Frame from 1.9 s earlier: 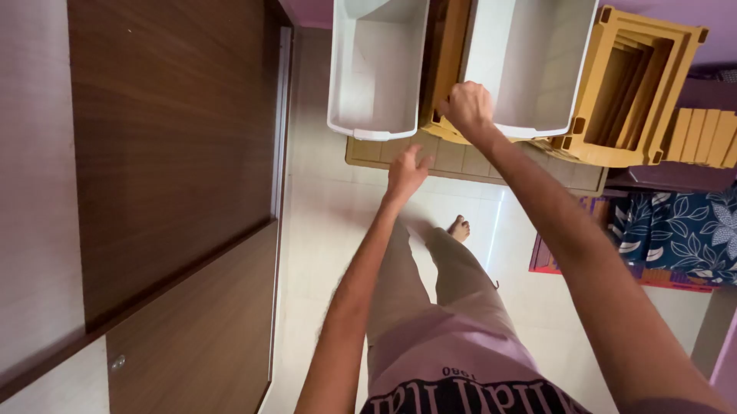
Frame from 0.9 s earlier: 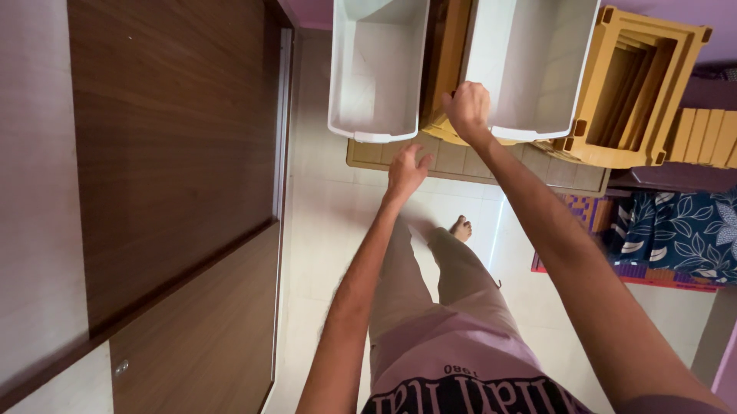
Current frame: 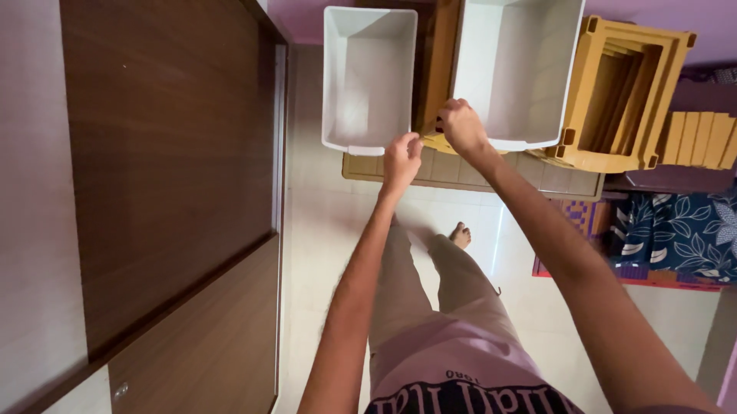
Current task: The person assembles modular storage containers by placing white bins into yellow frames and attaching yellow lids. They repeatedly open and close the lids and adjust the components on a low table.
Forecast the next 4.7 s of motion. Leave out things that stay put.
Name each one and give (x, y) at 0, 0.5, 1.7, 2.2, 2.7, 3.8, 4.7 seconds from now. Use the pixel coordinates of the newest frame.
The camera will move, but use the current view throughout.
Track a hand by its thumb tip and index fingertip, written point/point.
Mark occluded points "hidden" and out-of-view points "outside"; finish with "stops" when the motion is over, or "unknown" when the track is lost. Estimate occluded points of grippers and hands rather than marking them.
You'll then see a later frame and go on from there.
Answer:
yellow plastic connector post: (441, 122) (432, 121) hidden hidden hidden (413, 126) (413, 126)
left hand: (419, 142)/(416, 135) (429, 123)/(431, 119) (423, 112)/(427, 114) (428, 80)/(418, 100) (425, 66)/(417, 87) (501, 208)/(493, 206) (546, 153)/(517, 152)
right hand: (442, 123)/(444, 120) (436, 125)/(435, 124) (541, 137)/(544, 135) (561, 87)/(546, 111) (554, 74)/(544, 98) (607, 236)/(596, 241) (629, 147)/(632, 152)

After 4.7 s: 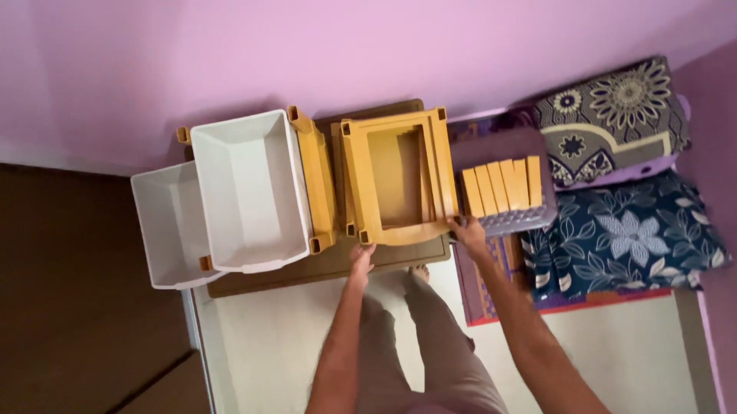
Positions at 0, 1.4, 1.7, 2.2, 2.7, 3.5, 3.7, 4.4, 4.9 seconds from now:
yellow rectangular plastic frame: (400, 176) (361, 165) (252, 222) (172, 219) (181, 202) (211, 219) (224, 216) (251, 204) (251, 201)
left hand: (375, 241)/(362, 240) (331, 254)/(309, 239) (226, 290)/(218, 281) (96, 262)/(115, 265) (107, 226)/(127, 234) (176, 247)/(176, 254) (196, 255)/(191, 251) (234, 256)/(229, 249) (240, 259)/(231, 258)
right hand: (446, 218)/(459, 216) (432, 227)/(445, 213) (351, 235)/(369, 218) (254, 213)/(275, 219) (245, 196)/(268, 207) (286, 235)/(303, 231) (303, 247)/(323, 242) (324, 250)/(344, 251) (327, 246)/(344, 247)

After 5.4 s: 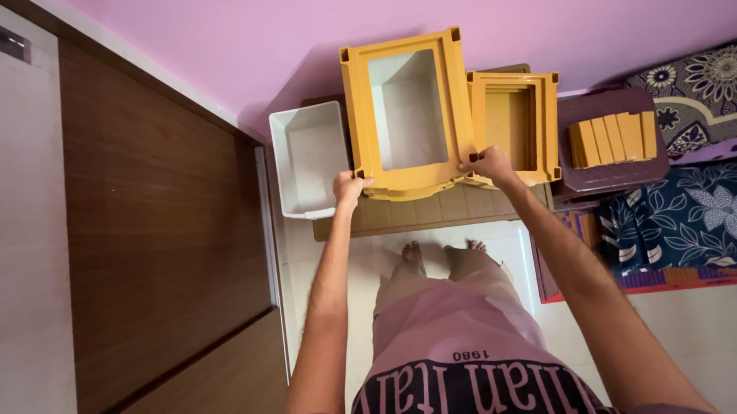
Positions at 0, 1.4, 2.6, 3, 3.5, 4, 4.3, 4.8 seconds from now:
yellow rectangular plastic frame: (408, 109) (400, 112) (404, 112) (402, 125) (398, 132) (398, 129) (397, 132) (395, 136)
left hand: (372, 181)/(366, 178) (341, 157)/(346, 170) (345, 155)/(350, 166) (340, 111)/(344, 131) (328, 55)/(332, 67) (331, 58)/(334, 69) (335, 60)/(337, 73) (332, 53)/(323, 71)
right hand: (461, 170)/(474, 171) (467, 130)/(463, 154) (466, 124)/(465, 152) (458, 73)/(465, 88) (435, 36)/(440, 49) (430, 35)/(435, 48) (427, 39)/(433, 52) (426, 32)/(440, 44)

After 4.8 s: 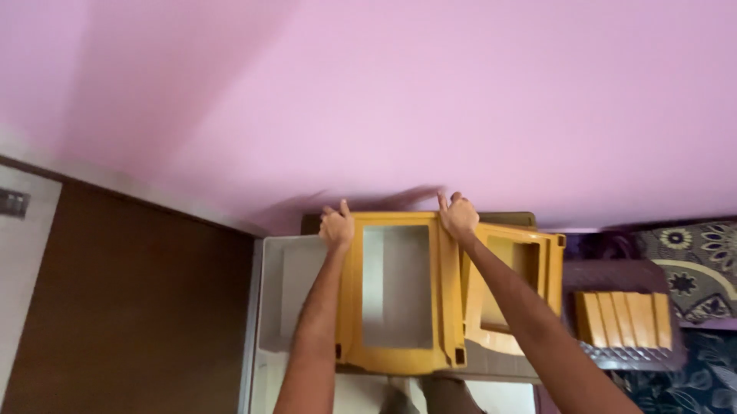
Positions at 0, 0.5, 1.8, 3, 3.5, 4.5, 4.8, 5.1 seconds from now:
yellow rectangular plastic frame: (398, 289) (403, 273) (405, 274) (396, 287) stops
left hand: (343, 199)/(331, 210) (339, 304)/(345, 320) (354, 302)/(351, 278) (434, 388)/(439, 360) outside outside (576, 408)/(566, 411) outside
right hand: (440, 193)/(453, 200) (475, 296)/(469, 310) (436, 304)/(461, 265) (421, 404)/(425, 396) outside outside outside outside

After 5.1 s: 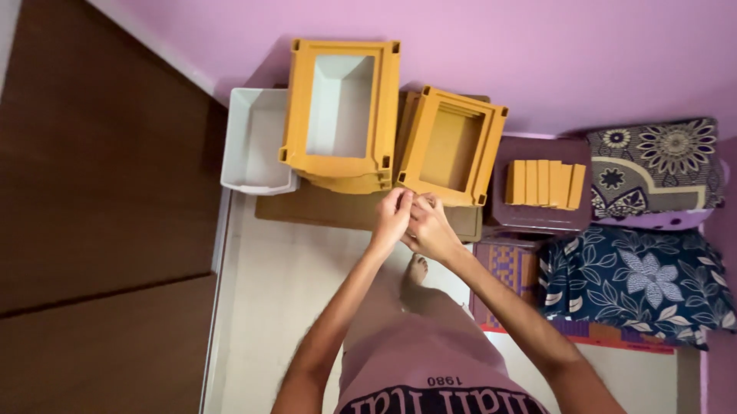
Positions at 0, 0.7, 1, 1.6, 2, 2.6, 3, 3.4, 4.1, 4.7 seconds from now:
yellow plastic connector post: (562, 185) (562, 185) (562, 185) (562, 185) (562, 185) (558, 174) (563, 170) (575, 171) (437, 193) (411, 145)
left hand: (409, 192)/(410, 193) (392, 247)/(394, 246) (417, 260)/(418, 258) (495, 231)/(491, 229) (513, 197)/(502, 190) (513, 197)/(499, 187) (519, 192)/(506, 184) (526, 178)/(527, 181) (408, 210)/(402, 192) (364, 195)/(358, 185)
right hand: (400, 234)/(400, 219) (401, 273)/(409, 263) (441, 283)/(450, 276) (543, 231)/(552, 230) (547, 194)/(561, 191) (532, 192)/(554, 185) (544, 183)/(556, 187) (557, 173)/(556, 175) (456, 189)/(452, 187) (430, 136)/(430, 139)

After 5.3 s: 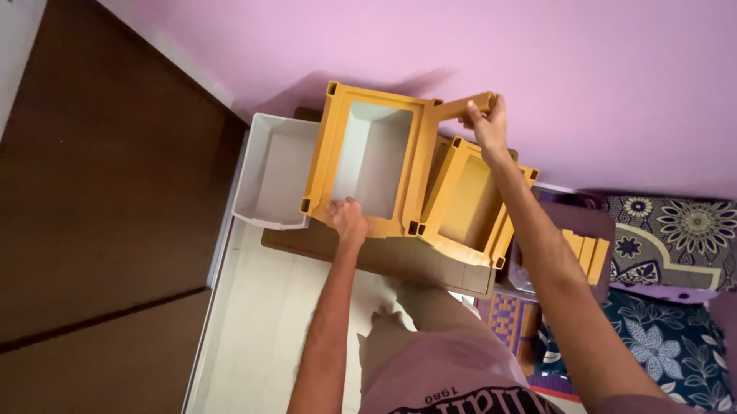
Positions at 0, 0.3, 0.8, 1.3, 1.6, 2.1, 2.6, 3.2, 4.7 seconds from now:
yellow plastic connector post: (464, 107) (457, 93) (452, 89) (443, 89) (448, 93) (449, 85) stops
left hand: (368, 226)/(349, 203) (364, 224)/(358, 218) stops
right hand: (471, 102)/(481, 97) (458, 86)/(474, 78) (444, 90)/(458, 75) (433, 93)/(447, 82) (434, 79)/(454, 78) (446, 66)/(455, 61) (446, 70)/(457, 61) (433, 89)/(450, 74) (438, 95)/(446, 83)

